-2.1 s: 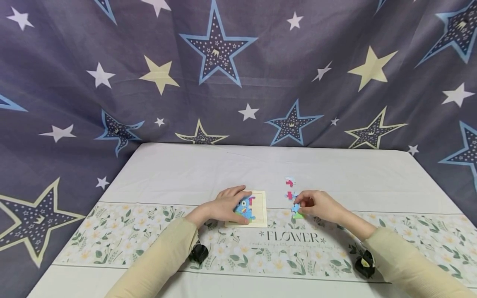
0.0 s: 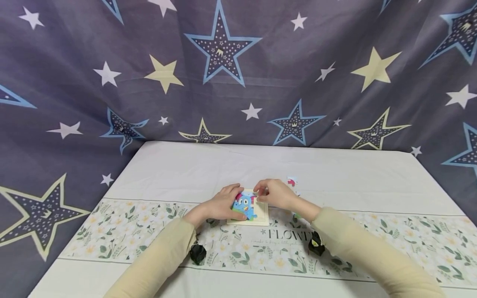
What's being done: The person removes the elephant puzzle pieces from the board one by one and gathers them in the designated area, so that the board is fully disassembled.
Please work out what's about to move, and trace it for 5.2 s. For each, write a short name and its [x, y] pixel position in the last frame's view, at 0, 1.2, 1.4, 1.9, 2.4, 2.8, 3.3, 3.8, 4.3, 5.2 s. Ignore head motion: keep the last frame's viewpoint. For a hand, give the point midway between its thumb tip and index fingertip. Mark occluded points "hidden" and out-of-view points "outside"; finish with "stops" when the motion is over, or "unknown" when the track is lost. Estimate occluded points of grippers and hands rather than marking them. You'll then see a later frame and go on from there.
light blue puzzle piece with pink tabs: [247, 195] [248, 195] [248, 195] [248, 194] [248, 194] [249, 193] [249, 193] [257, 190] [265, 186] [281, 182]
right hand: [251, 195] [246, 195] [246, 196] [247, 195] [247, 195] [247, 195] [248, 193] [255, 188] [264, 185] [280, 182]

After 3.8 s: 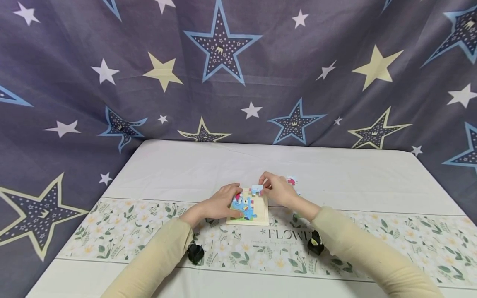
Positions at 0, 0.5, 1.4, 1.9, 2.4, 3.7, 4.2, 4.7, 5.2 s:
light blue puzzle piece with pink tabs: [257, 190] [265, 186] [281, 182] [287, 179] [298, 178] [308, 178] stops
right hand: [255, 188] [264, 184] [280, 181] [286, 178] [297, 176] [307, 176] stops

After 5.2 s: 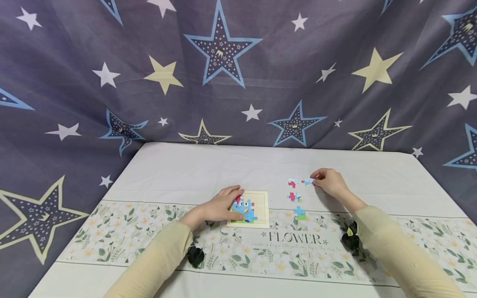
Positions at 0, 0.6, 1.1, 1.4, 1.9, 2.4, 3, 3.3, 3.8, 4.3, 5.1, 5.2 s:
right hand: [308, 178] [298, 177] [280, 183] [269, 187] [254, 196] [246, 202] [243, 205] [244, 206] [244, 206] [244, 206] [245, 201] [246, 201]

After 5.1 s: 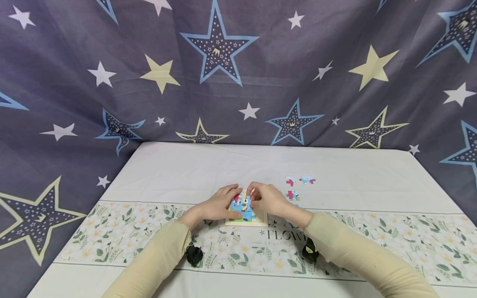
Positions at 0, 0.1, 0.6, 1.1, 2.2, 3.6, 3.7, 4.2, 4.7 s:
blue puzzle piece with elephant eye: [246, 203] [246, 203] [250, 201] [263, 197] [290, 193] [311, 191] stops
right hand: [243, 200] [244, 200] [246, 195] [259, 191] [285, 187] [307, 185] stops

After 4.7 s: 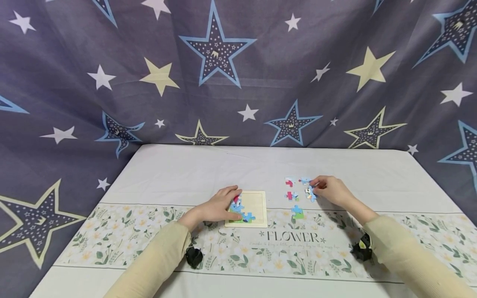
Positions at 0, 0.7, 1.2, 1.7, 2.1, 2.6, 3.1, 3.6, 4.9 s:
right hand: [306, 187] [306, 187] [286, 188] [260, 201] [249, 210] [247, 213] stops

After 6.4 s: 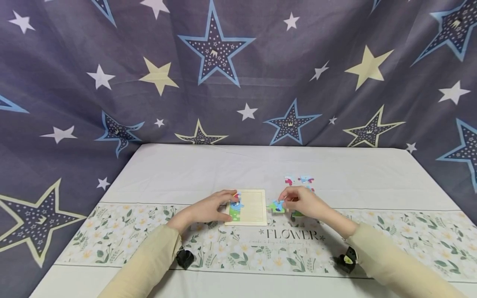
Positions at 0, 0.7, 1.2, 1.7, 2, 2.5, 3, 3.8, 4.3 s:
blue and green edge puzzle piece: [277, 207] [299, 206] [312, 208] [316, 209] stops
right hand: [276, 203] [297, 202] [308, 202] [314, 204] stops

